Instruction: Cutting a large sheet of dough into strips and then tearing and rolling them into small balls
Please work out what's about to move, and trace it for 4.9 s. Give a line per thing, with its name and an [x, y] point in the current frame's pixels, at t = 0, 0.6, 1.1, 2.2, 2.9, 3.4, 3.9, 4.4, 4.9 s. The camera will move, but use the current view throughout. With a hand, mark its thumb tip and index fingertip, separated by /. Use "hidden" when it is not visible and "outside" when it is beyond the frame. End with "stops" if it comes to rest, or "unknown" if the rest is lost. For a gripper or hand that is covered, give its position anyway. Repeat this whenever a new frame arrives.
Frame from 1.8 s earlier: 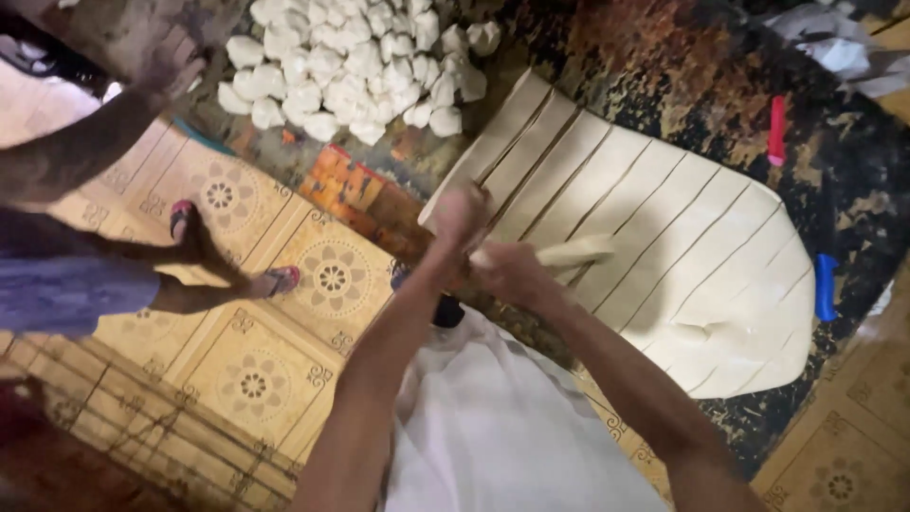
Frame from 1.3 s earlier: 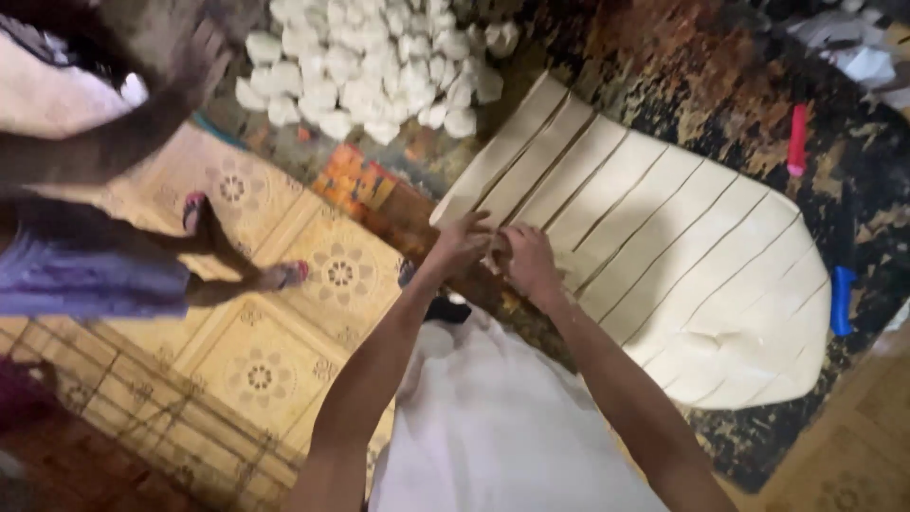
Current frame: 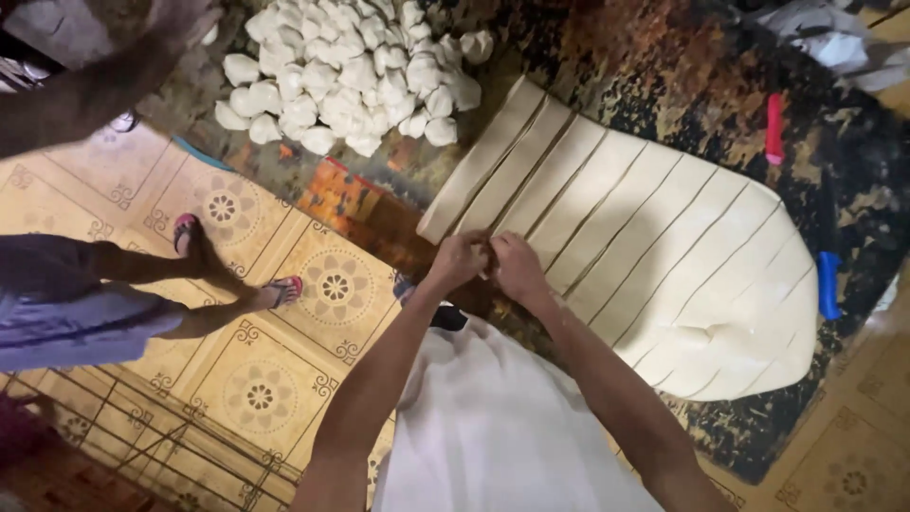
long dough strip: [491, 256] [459, 269] [477, 265] [447, 269] hidden hidden hidden hidden hidden
long dough strip: [479, 159] [479, 159] [479, 159] [479, 159] [470, 121] [441, 136] [424, 188] [372, 180] [475, 277]
long dough strip: [515, 166] [515, 166] [515, 166] [515, 166] [515, 166] [515, 166] [542, 164] [518, 169] [518, 169]
left hand: [491, 252]/[489, 228] [463, 200]/[453, 205] [480, 259]/[480, 241] [464, 151]/[427, 113] [511, 92]/[510, 78] [399, 187]/[395, 165] [331, 220]/[319, 220] [335, 239]/[315, 237] [390, 270]/[384, 269]
right hand: [498, 266]/[491, 240] [454, 276]/[464, 270] [480, 277]/[473, 245] [451, 267]/[445, 267] [422, 169]/[428, 170] [439, 170]/[461, 148] [609, 127]/[643, 104] [402, 205]/[423, 162] [531, 265]/[531, 236]

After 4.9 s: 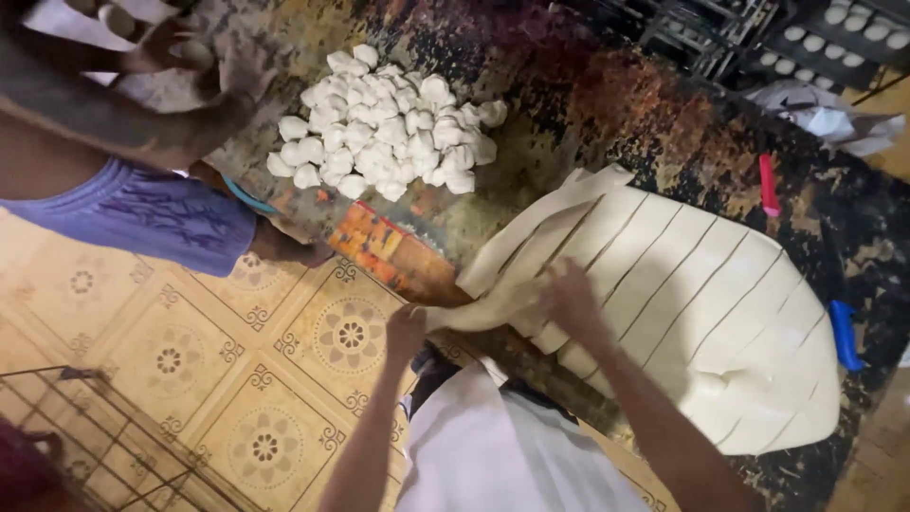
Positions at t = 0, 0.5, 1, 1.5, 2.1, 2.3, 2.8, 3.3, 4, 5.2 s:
long dough strip: [491, 310] [530, 290] [532, 289] [542, 293] [537, 294] [547, 297] [550, 295] [549, 303] [563, 305] [494, 303]
small dough piece: hidden hidden hidden hidden [435, 281] [389, 221] stops
small dough piece: hidden hidden hidden hidden hidden hidden [458, 298] [403, 217] [413, 196] [413, 196]
small dough piece: hidden hidden hidden hidden hidden hidden hidden hidden [475, 278] [414, 212]
left hand: [411, 302]/[406, 303] [432, 286]/[427, 311] [434, 291]/[434, 306] [447, 315]/[449, 301] [437, 271]/[428, 283] [434, 294]/[413, 271] [464, 286]/[460, 308] [448, 286]/[419, 251] [473, 273]/[464, 281] [473, 276]/[469, 292]
right hand: [544, 298]/[543, 272] [428, 323]/[434, 298] [442, 344]/[455, 337] [454, 334]/[448, 302] [444, 341]/[450, 326] [443, 309]/[445, 288] [464, 325]/[473, 314] [460, 300]/[463, 269] [482, 323]/[489, 316] [485, 316]/[493, 313]

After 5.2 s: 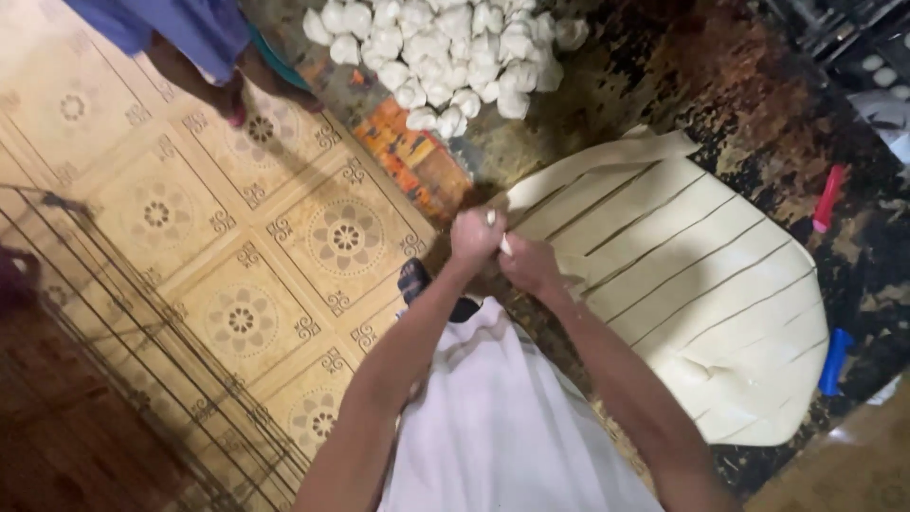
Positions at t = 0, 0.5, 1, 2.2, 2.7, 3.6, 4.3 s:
long dough strip: [509, 246] [498, 250] [508, 242] [509, 242] [501, 246] [542, 289] [578, 235]
left hand: [502, 212]/[492, 228] [499, 251]/[500, 237] [511, 233]/[497, 246] [509, 224]/[498, 234] [505, 242]/[514, 230] [537, 267]/[536, 266] [539, 139]/[612, 115]
right hand: [503, 257]/[510, 256] [510, 264]/[497, 237] [495, 250]/[505, 246] [497, 266]/[504, 258] [488, 252]/[497, 233] [544, 297]/[547, 298] [577, 230]/[573, 239]

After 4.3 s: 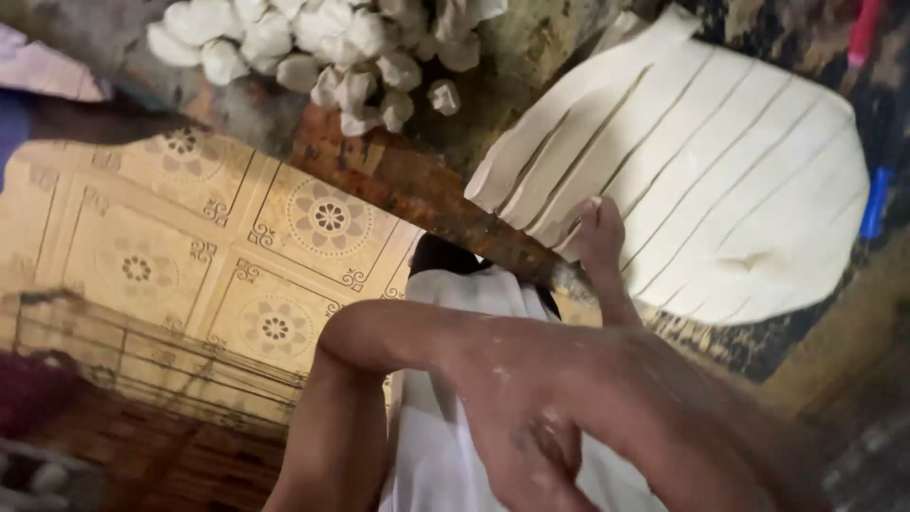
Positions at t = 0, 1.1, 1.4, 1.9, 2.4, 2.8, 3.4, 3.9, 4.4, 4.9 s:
long dough strip: [562, 97] [558, 56] [436, 165] [533, 240] [634, 215] [633, 206] [637, 217] [637, 201] [634, 206] [654, 242]
left hand: outside [569, 1]/outside [351, 181]/[327, 178] [478, 270]/[440, 238] [536, 277]/[525, 256] [514, 251]/[514, 259] [522, 222]/[510, 222] [549, 250]/[540, 233] [556, 223]/[541, 235] [555, 259]/[535, 227]
right hand: [591, 202]/[588, 211] [495, 130]/[508, 130] [502, 155]/[533, 141] [642, 255]/[644, 225] [548, 291]/[554, 279] [538, 295]/[550, 250] [535, 298]/[543, 284] [560, 281]/[552, 252] [552, 256]/[551, 241] [555, 262]/[568, 222]

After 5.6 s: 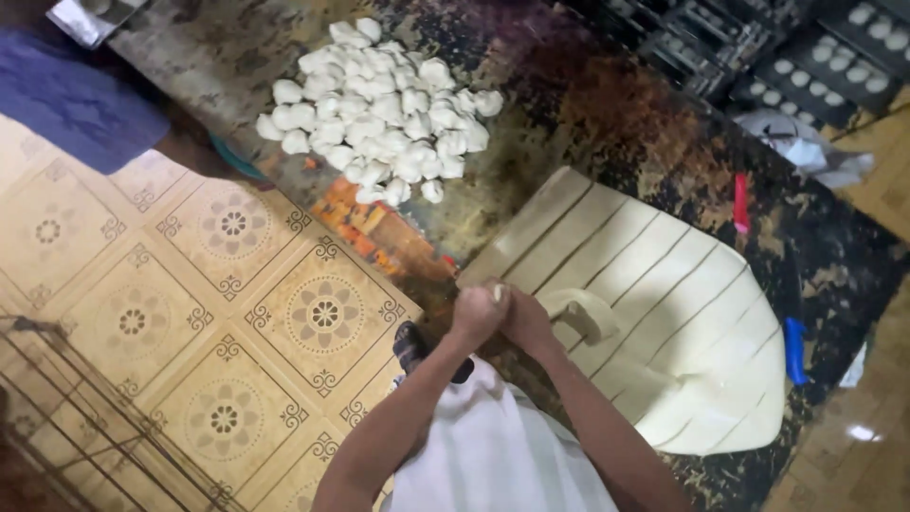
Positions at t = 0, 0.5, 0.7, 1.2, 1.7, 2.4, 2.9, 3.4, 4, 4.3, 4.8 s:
long dough strip: [580, 302] [585, 325] [575, 323] [573, 323] [539, 327] [518, 308] [489, 337] [511, 309] [515, 312] [469, 334] [499, 316]
small dough piece: hidden hidden hidden [506, 302] [463, 200] [494, 148] stops
small dough piece: hidden hidden hidden hidden hidden [504, 299] [485, 239] [490, 174] stops
left hand: [506, 286]/[495, 303] [487, 240]/[459, 199] [496, 311]/[497, 294] [518, 297]/[510, 294] [503, 242]/[483, 206] [509, 301]/[509, 301] [499, 244]/[483, 239] [512, 307]/[507, 285] [527, 277]/[512, 291] [493, 239]/[480, 228] [505, 312]/[505, 298]
right hand: [493, 309]/[495, 297] [488, 275]/[505, 263] [488, 319]/[498, 297] [522, 305]/[517, 296] [501, 278]/[512, 274] [510, 314]/[523, 290] [491, 335]/[499, 327] [513, 320]/[518, 297] [516, 304]/[519, 303] [475, 325]/[478, 315] [500, 330]/[506, 308]

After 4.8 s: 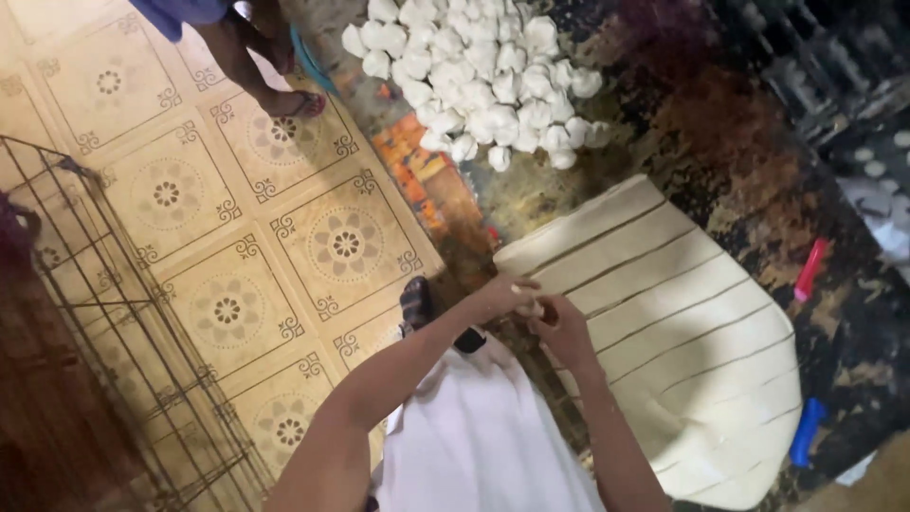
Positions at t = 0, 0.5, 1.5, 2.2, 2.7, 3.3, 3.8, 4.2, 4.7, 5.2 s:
long dough strip: [532, 306] [561, 300] hidden hidden hidden hidden hidden hidden hidden hidden
long dough strip: [577, 225] [577, 225] [576, 224] [477, 196] [506, 276] [599, 336] [611, 331] [616, 329] [607, 328] [611, 341]
small dough piece: hidden hidden hidden hidden hidden hidden hidden [513, 301] [538, 189] [538, 189]
left hand: [540, 304]/[542, 290] [579, 285]/[560, 296] [626, 192]/[628, 177] [418, 166]/[412, 146] [442, 262]/[449, 237] [530, 283]/[520, 288] [525, 267]/[514, 259] [518, 297]/[523, 291] [519, 294]/[515, 303] [526, 327]/[529, 311]
right hand: [529, 320]/[540, 300] [556, 322]/[575, 287] [561, 286]/[564, 283] [518, 207]/[553, 203] [545, 308]/[548, 294] [515, 304]/[526, 280] [506, 328]/[515, 317] [516, 318]/[524, 290] [519, 332]/[528, 333] [514, 315]/[515, 282]

